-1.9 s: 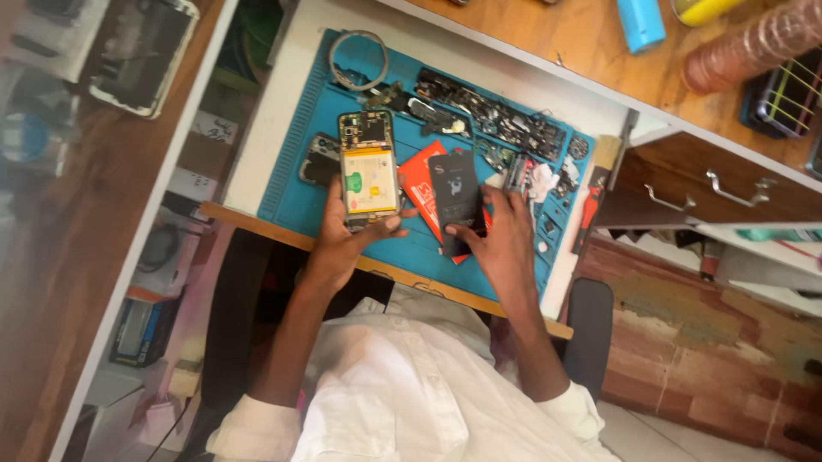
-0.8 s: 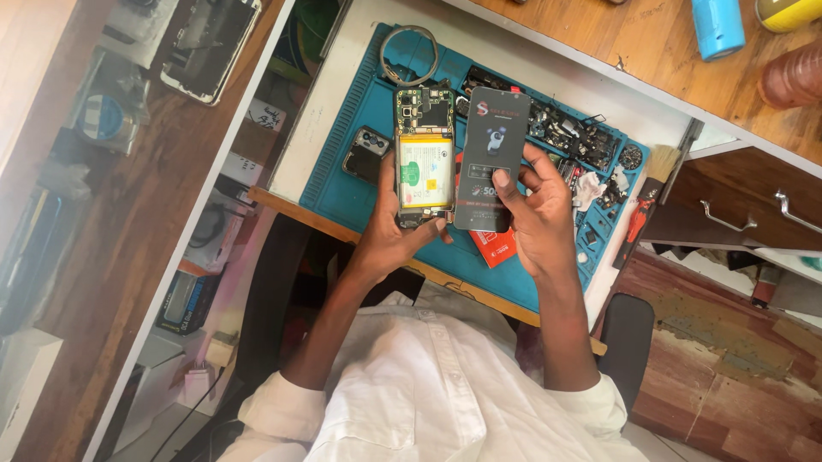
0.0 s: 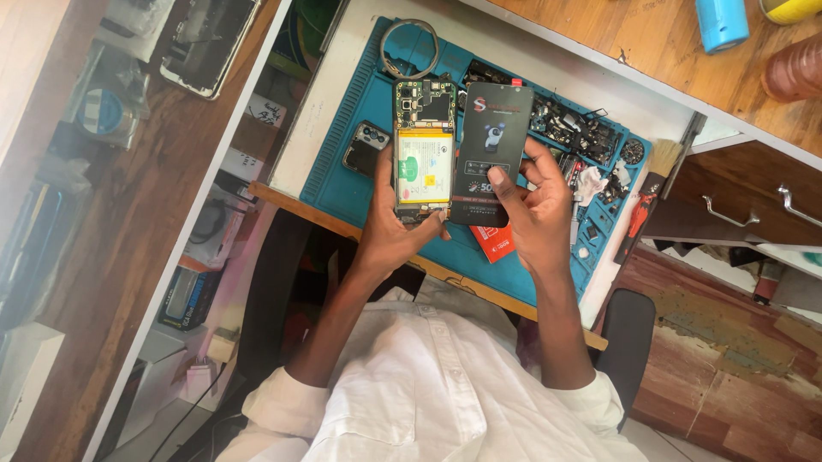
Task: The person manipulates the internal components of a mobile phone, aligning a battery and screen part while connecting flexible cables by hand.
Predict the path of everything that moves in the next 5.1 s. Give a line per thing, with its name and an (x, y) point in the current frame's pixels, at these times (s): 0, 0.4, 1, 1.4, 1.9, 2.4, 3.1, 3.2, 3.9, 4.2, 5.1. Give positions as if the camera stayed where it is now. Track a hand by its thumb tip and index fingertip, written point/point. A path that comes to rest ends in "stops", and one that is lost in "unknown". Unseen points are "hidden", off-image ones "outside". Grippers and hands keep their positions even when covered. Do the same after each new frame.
opened phone with exposed battery: (424, 151) (427, 155) (424, 158) (426, 163) (432, 163) (441, 181) (441, 187) (441, 188) (442, 193) stops
black replacement screen with printed film: (491, 154) (487, 157) (485, 158) (486, 161) (488, 162) (491, 181) (485, 186) stops
left hand: (443, 212)/(397, 134) (444, 215)/(403, 135) (444, 218)/(410, 143) (445, 218)/(415, 150) (453, 219)/(420, 150) (460, 229)/(427, 166) (462, 221)/(432, 183) (458, 213)/(435, 185) (438, 212)/(432, 201) (437, 213)/(431, 203) (442, 222)/(418, 169)
right hand: (493, 173)/(505, 137) (490, 173)/(502, 135) (487, 174)/(501, 135) (488, 175)/(501, 136) (492, 176)/(503, 136) (496, 190)/(500, 161) (490, 196)/(506, 168) (488, 196)/(506, 167) (459, 181)/(455, 145) (456, 180)/(452, 129) (469, 198)/(458, 176)

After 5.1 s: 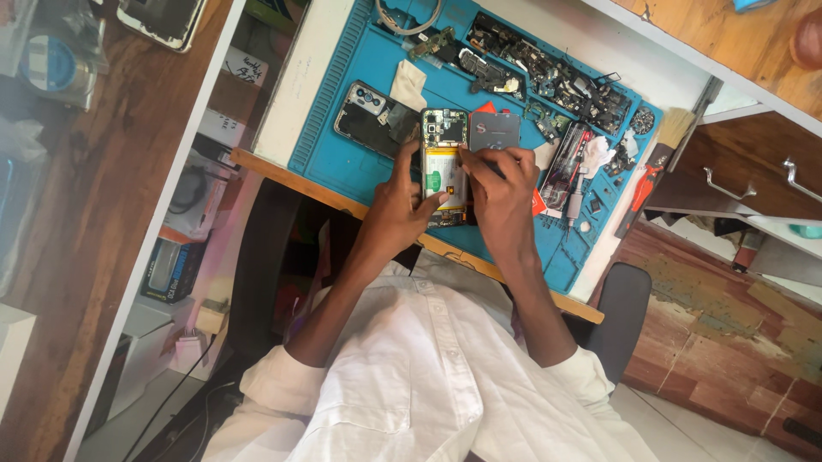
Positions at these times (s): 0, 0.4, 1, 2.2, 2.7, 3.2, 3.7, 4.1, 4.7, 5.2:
opened phone with exposed battery: (444, 168) (445, 170) (446, 171) (446, 160) (441, 167) (436, 158) (341, 100) (226, 35) (380, 139) (420, 158)
left hand: (443, 197)/(418, 139) (444, 199)/(421, 141) (443, 199)/(417, 136) (444, 188)/(416, 127) (441, 195)/(416, 128) (435, 187)/(409, 120) (349, 125)/(310, 68) (245, 75)/(174, 4) (384, 169)/(346, 112) (421, 189)/(392, 128)
right hand: (473, 172)/(462, 148) (476, 174)/(460, 148) (474, 169)/(460, 147) (463, 187)/(459, 147) (452, 235)/(455, 156) (443, 225)/(449, 175) (355, 215)/(365, 161) (281, 182)/(275, 111) (383, 244)/(399, 197) (406, 259)/(433, 214)

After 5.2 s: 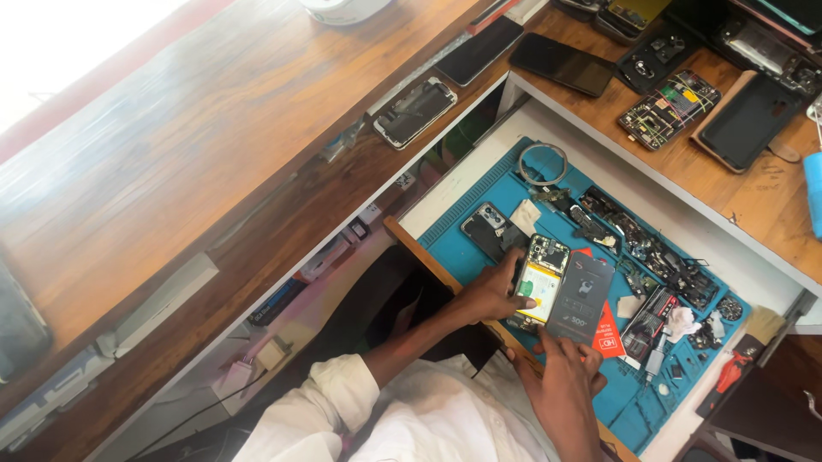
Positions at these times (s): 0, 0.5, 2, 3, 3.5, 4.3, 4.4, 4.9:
opened phone with exposed battery: (539, 284) (546, 287) (556, 276) (562, 287) stops
left hand: (534, 307)/(523, 256) (540, 311)/(530, 259) (547, 296)/(537, 247) (555, 304)/(547, 259) (543, 275)/(549, 271) (541, 276)/(548, 277) stops
right hand: (510, 358)/(540, 330) (507, 359)/(544, 334) (531, 353)/(552, 325) (565, 306)/(578, 279) (557, 302)/(560, 268) stops

